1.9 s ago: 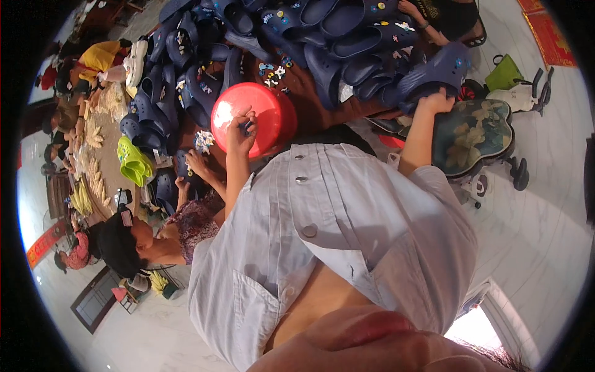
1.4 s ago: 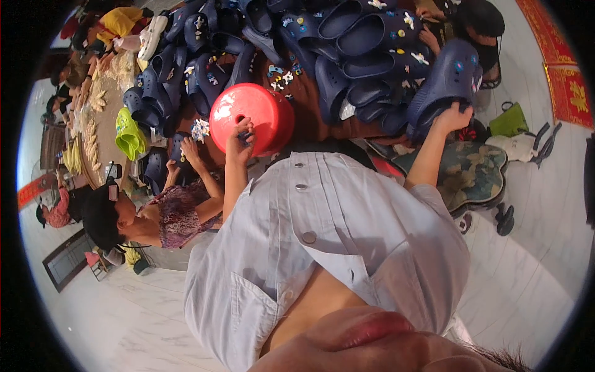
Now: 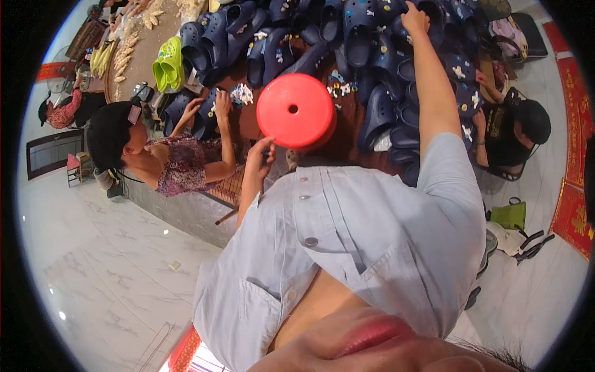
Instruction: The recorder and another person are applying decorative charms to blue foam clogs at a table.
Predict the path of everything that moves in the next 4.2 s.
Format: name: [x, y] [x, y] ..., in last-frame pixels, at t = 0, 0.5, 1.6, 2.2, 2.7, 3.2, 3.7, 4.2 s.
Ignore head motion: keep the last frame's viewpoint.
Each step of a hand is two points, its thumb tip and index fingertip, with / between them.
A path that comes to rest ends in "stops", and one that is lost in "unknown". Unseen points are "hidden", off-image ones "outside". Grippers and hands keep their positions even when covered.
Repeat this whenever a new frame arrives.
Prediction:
navy clog with lettering charm: hidden hidden [438, 170] [435, 167] [464, 182] [307, 119] [278, 112] [275, 105]
navy foam clog: hidden hidden [454, 176] [450, 174] [477, 178] [355, 97] [323, 96] [316, 102]
handful of small shoe charms: [266, 156] [276, 139] [310, 135] [309, 142] [311, 132] [273, 131] hidden hidden
left hand: [267, 141]/[273, 139] [280, 126]/[285, 127] [319, 124]/[322, 130] [318, 131]/[322, 136] [319, 122]/[324, 125] [277, 120]/[286, 116] [264, 141]/[267, 129] [270, 131]/[270, 118]
right hand: [405, 15]/[412, 6] [461, 130]/[464, 127] [437, 183]/[440, 178] [435, 176]/[438, 175] [461, 191]/[466, 191] [336, 117]/[333, 105] [305, 117]/[299, 105] [325, 123]/[324, 105]

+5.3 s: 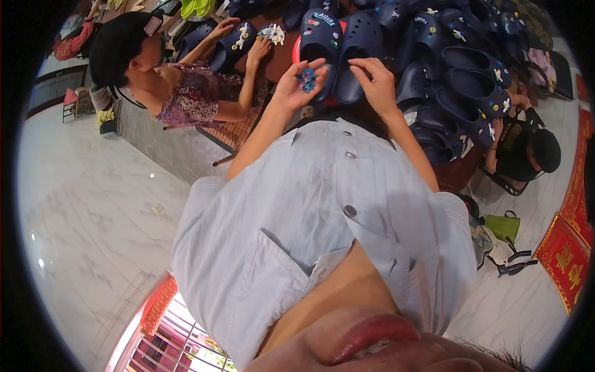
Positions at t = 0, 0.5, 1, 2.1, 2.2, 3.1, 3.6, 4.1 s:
handful of small shoe charms: [307, 80] [331, 96] [338, 89] hidden hidden hidden hidden hidden
blue flower charm: hidden hidden [358, 76] [374, 24] [372, 24] [366, 24] stops
left hand: [306, 63]/[324, 61] [329, 66]/[345, 78] [346, 77]/[352, 83] [344, 81]/[340, 77] [342, 82]/[339, 78] [340, 82]/[337, 78] stops
right hand: [355, 70]/[354, 64] [338, 90]/[338, 81] [362, 80]/[365, 74] [373, 22]/[376, 22] [371, 23]/[375, 22] [364, 24]/[377, 20] stops

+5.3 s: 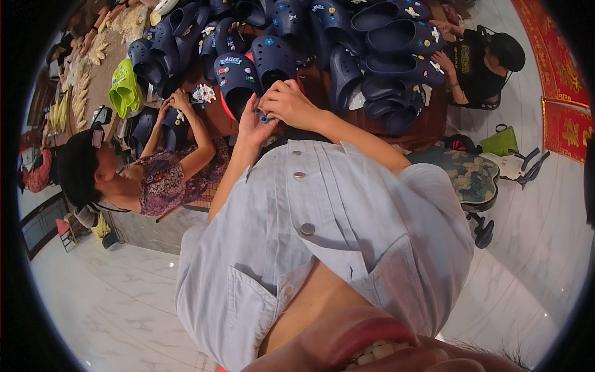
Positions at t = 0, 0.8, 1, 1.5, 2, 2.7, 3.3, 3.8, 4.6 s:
small blue shoe charm: hidden [298, 59] [301, 54] [289, 53] stops
left hand: [254, 94]/[263, 97] [269, 97]/[277, 97] [267, 98]/[275, 96] [264, 100]/[272, 90] [265, 100]/[274, 91] [268, 98]/[278, 90] [258, 96]/[275, 91] [254, 94]/[273, 93] [270, 99]/[281, 96]
right hand: [269, 118]/[266, 111] [302, 66]/[301, 58] [304, 60]/[305, 53] [294, 56]/[293, 53] [300, 60]/[290, 50] [298, 69]/[286, 57] [295, 72]/[288, 63] [267, 118]/[264, 109] [290, 88]/[290, 84]

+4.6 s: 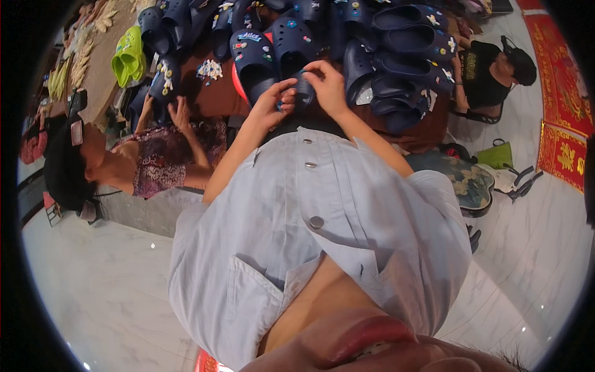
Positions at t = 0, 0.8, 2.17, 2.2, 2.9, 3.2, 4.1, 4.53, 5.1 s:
handful of small shoe charms: [280, 105] hidden hidden hidden hidden [296, 96] [292, 98] hidden hidden
small colorful shoe charm: [303, 73] [289, 29] [272, 29] [278, 25] [280, 32] [280, 32] [280, 32] [280, 32] hidden
small cartoon shoe charm: hidden hidden hidden hidden hidden hidden [299, 77] [304, 73] [321, 46]
left hand: [284, 83]/[295, 82] [304, 51]/[310, 58] [299, 55]/[307, 58] [299, 57]/[308, 60] [280, 72]/[293, 73] [286, 72]/[297, 73] [299, 76]/[303, 82] [303, 77]/[306, 81] [321, 62]/[311, 57]
right hand: [307, 75]/[308, 71] [293, 32]/[292, 27] [290, 35]/[275, 30] [292, 34]/[278, 27] [288, 93]/[283, 86] [298, 84]/[294, 78] [305, 83]/[307, 76] [311, 76]/[311, 72] [325, 51]/[327, 48]

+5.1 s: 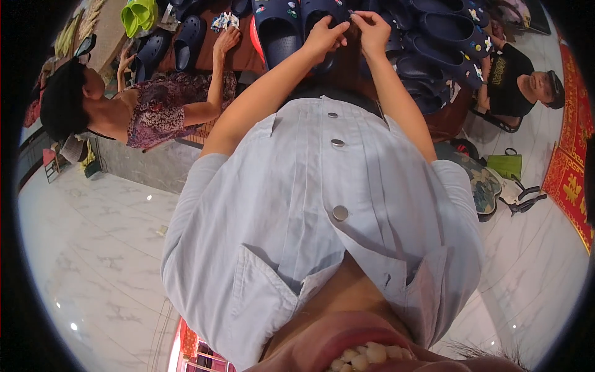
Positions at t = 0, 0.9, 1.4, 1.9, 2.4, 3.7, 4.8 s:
small cartoon shoe charm: [351, 12] [337, 12] hidden hidden hidden hidden hidden
left hand: [349, 27]/[338, 21] [341, 25]/[341, 30] [333, 25]/[338, 26] [288, 11]/[320, 13] [295, 22]/[325, 24] [298, 19]/[296, 28] [294, 22]/[294, 29]
right hand: [355, 17]/[357, 15] [350, 23]/[342, 14] [361, 24]/[361, 10] [412, 26]/[413, 24] [313, 54]/[316, 43] [302, 10]/[302, 6] [297, 17]/[298, 13]

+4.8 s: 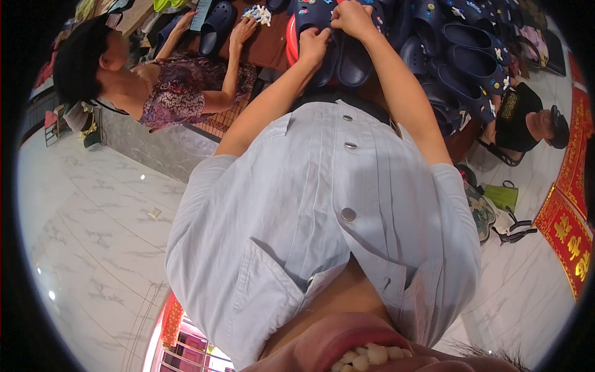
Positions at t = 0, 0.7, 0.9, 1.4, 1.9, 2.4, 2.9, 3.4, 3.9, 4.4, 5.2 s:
left hand: [331, 30]/[329, 37] [325, 27]/[322, 32] [330, 28]/[325, 34] [331, 29]/[324, 31] [341, 38]/[337, 33] [352, 33]/[344, 33] [350, 31]/[344, 33] [349, 31]/[343, 31] [349, 30]/[341, 29] [345, 29]/[340, 29] [330, 51]/[324, 47]
right hand: [335, 25]/[336, 22] [328, 26]/[330, 21] [332, 27]/[333, 22] [355, 7]/[351, 4] [392, 21]/[388, 17] [352, 13]/[354, 9] [365, 15]/[353, 10] [367, 17]/[353, 14] [363, 19]/[353, 17] [360, 19]/[350, 18] [404, 74]/[401, 67]

